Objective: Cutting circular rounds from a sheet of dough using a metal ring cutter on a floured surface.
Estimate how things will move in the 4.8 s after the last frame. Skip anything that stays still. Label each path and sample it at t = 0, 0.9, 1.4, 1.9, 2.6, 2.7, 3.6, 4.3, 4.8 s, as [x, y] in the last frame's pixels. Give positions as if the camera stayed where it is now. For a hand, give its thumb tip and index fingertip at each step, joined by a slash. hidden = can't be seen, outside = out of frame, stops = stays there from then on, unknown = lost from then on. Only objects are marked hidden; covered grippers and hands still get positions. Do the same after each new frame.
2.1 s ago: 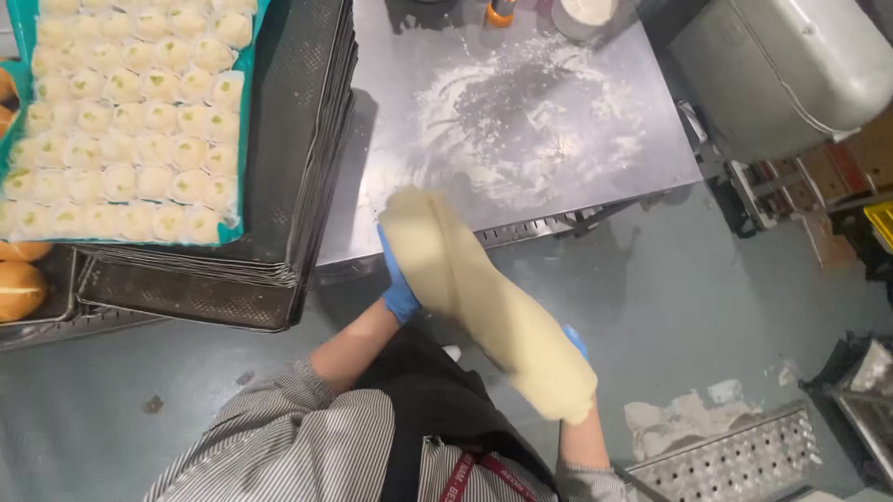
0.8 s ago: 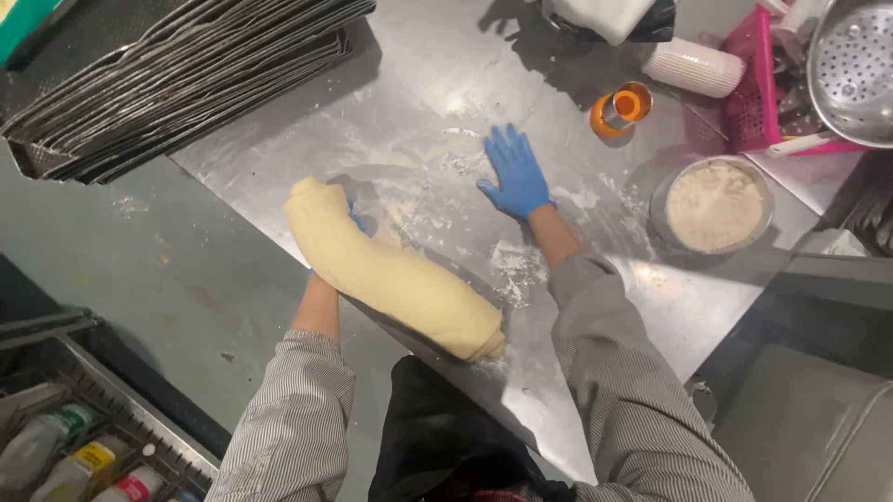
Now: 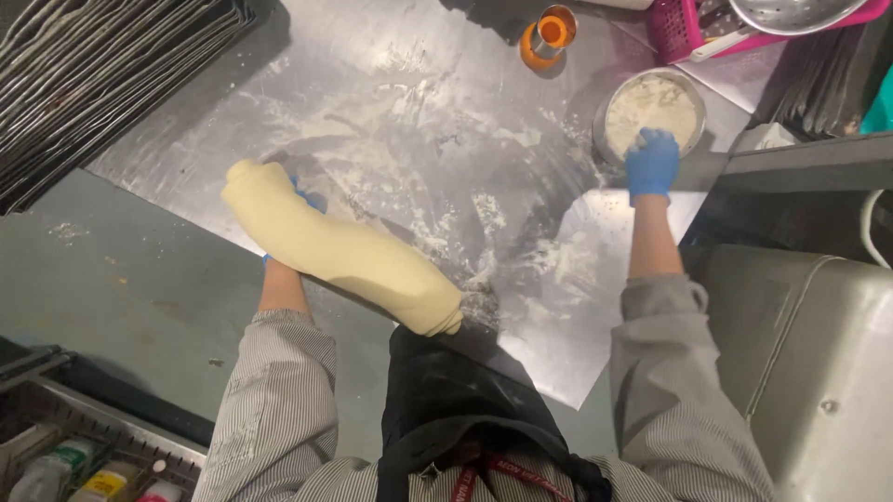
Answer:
rolled pale dough sheet: [342, 252] [335, 247] [344, 249] [546, 205] [523, 227] [527, 227] [495, 259] [463, 244] [454, 222]
left hand: [265, 201]/[303, 181] [207, 165]/[265, 149] [391, 82]/[452, 91] [558, 91]/[601, 118] [513, 300]/[497, 262] [544, 305]/[546, 280] [433, 271]/[446, 238] [360, 244]/[356, 201] [275, 166]/[287, 146]
right hand: [633, 145]/[645, 126] [417, 152]/[435, 107] [471, 232]/[474, 210] [553, 259]/[534, 240] [536, 270]/[521, 275] [569, 268]/[553, 264] [582, 252]/[586, 250] [545, 267]/[571, 256] [325, 154]/[350, 122]

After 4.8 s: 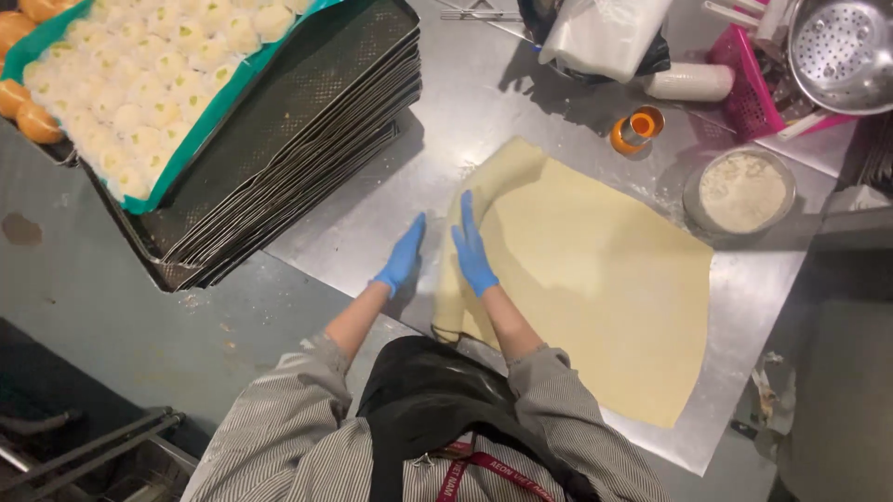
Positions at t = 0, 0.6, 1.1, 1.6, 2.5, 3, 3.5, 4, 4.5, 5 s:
rolled pale dough sheet: [572, 272] [568, 262] [556, 261] stops
left hand: [428, 232]/[430, 216] [483, 205]/[491, 169] [543, 267]/[552, 236] [528, 326]/[526, 292] [436, 236]/[421, 207] [417, 228]/[414, 203] [417, 231]/[416, 207] [418, 226]/[420, 204] [441, 295]/[417, 277] [422, 340]/[399, 322]
right hand: [471, 220]/[488, 196] [693, 356]/[723, 368] [676, 325]/[670, 320] [757, 235]/[759, 230] [666, 240]/[672, 229] [484, 206]/[507, 178] [520, 182]/[547, 161] [634, 249]/[678, 253] [700, 216]/[713, 198] [681, 226]/[680, 215]

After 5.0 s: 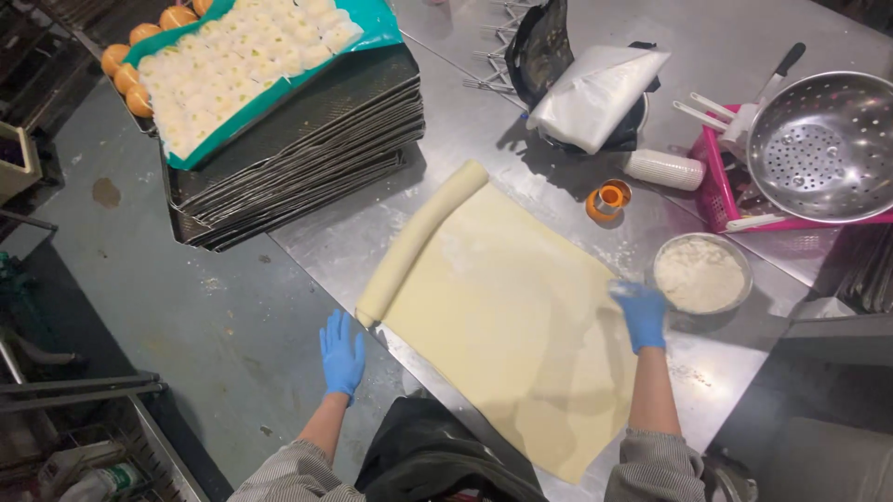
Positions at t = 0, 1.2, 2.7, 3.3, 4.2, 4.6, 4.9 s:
rolled pale dough sheet: [505, 314] [505, 314] [505, 314] [511, 295] [497, 288] [500, 284] [499, 275]
left hand: [360, 335]/[344, 312] [343, 305]/[346, 278] [520, 399]/[526, 365] [508, 373]/[499, 337] [473, 319]/[473, 288] [450, 184]/[429, 163] [445, 186]/[430, 180]
right hand: [630, 288]/[632, 278] [422, 261]/[428, 235] [568, 319]/[602, 296] [633, 355]/[669, 353] [536, 259]/[573, 249] [555, 282]/[585, 268] [618, 346]/[624, 359]

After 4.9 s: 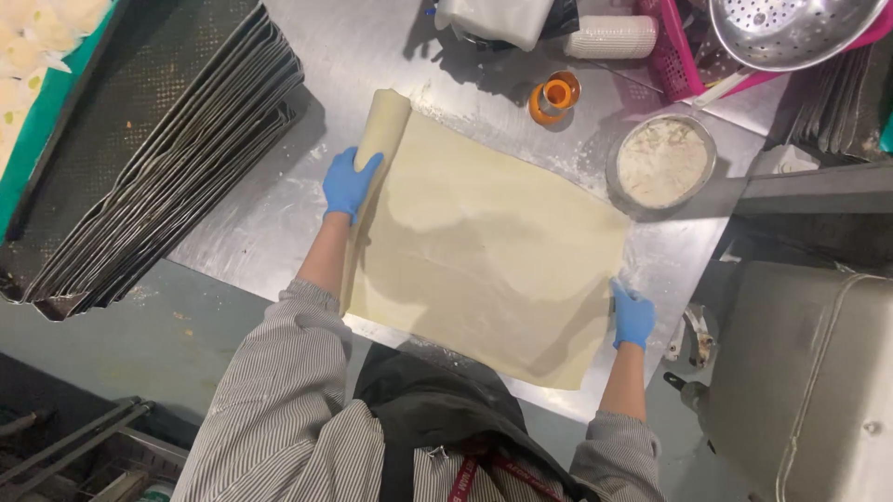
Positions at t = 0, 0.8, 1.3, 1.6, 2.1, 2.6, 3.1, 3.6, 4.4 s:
metal ring cutter: [560, 92] [586, 90] [624, 152] [563, 214] [595, 219] [600, 223] hidden hidden [590, 242]
left hand: [387, 161]/[364, 154] [614, 111]/[616, 68] [647, 188]/[654, 144] [590, 233]/[579, 192] [616, 239]/[615, 198] [638, 243]/[633, 195] [648, 247]/[625, 236] [634, 226]/[634, 215] [624, 262]/[625, 219]
right hand: [620, 281]/[626, 288] [629, 288]/[628, 299] [619, 264]/[621, 269] [629, 197]/[638, 182] [623, 242]/[627, 229] [623, 234]/[625, 222] [574, 208]/[592, 181] [602, 199]/[622, 188] [592, 245]/[611, 221]

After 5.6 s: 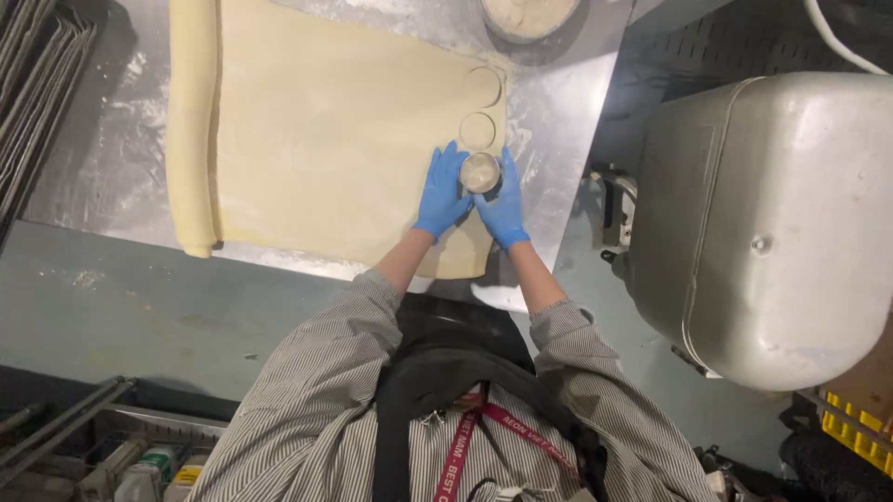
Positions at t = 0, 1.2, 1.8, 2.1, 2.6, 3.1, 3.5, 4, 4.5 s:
metal ring cutter: [480, 173] hidden [474, 208] [481, 211] [492, 217] [503, 222] [471, 250] hidden hidden
left hand: [472, 194]/[464, 156] [512, 191]/[502, 177] [475, 228]/[461, 186] [502, 228]/[502, 193] [517, 250]/[499, 235] [475, 240]/[461, 204] [471, 269]/[461, 230] [507, 270]/[491, 255] [512, 273]/[497, 257]
right hand: [472, 191]/[505, 151] [466, 175]/[475, 141] [490, 221]/[499, 179] [469, 199]/[459, 171] [461, 190]/[463, 162] [485, 221]/[516, 196] [484, 265]/[491, 228] [451, 225]/[444, 198] [457, 225]/[453, 199]

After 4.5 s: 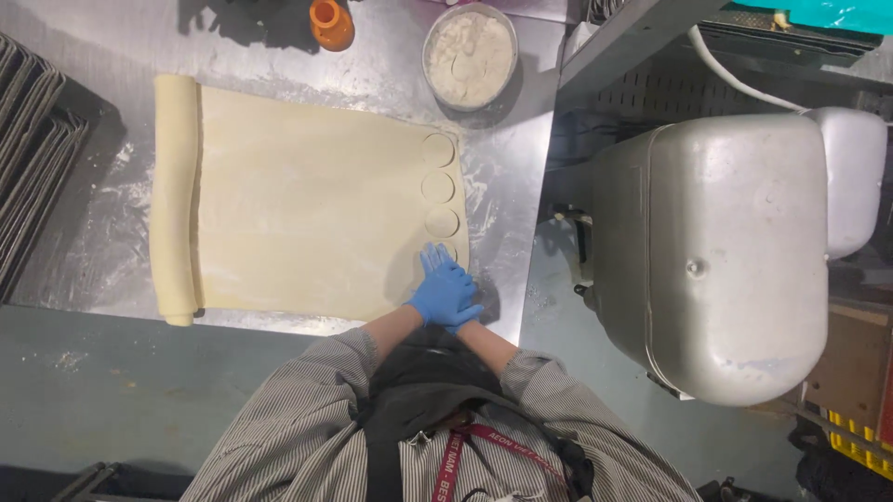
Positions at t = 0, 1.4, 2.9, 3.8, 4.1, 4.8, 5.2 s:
metal ring cutter: hidden [413, 297] [446, 295] [381, 309] [392, 297] [417, 272] [431, 258]
left hand: [479, 310]/[464, 296] [407, 313]/[409, 275] [405, 310]/[397, 275] [396, 326]/[379, 276] [439, 308]/[429, 289] [416, 303]/[418, 286] [424, 278]/[420, 236]
right hand: [429, 270]/[423, 246] [430, 308]/[441, 277] [423, 300]/[443, 283] [410, 295]/[407, 270] [371, 299]/[380, 266] [400, 292]/[409, 265] [421, 284]/[454, 248]

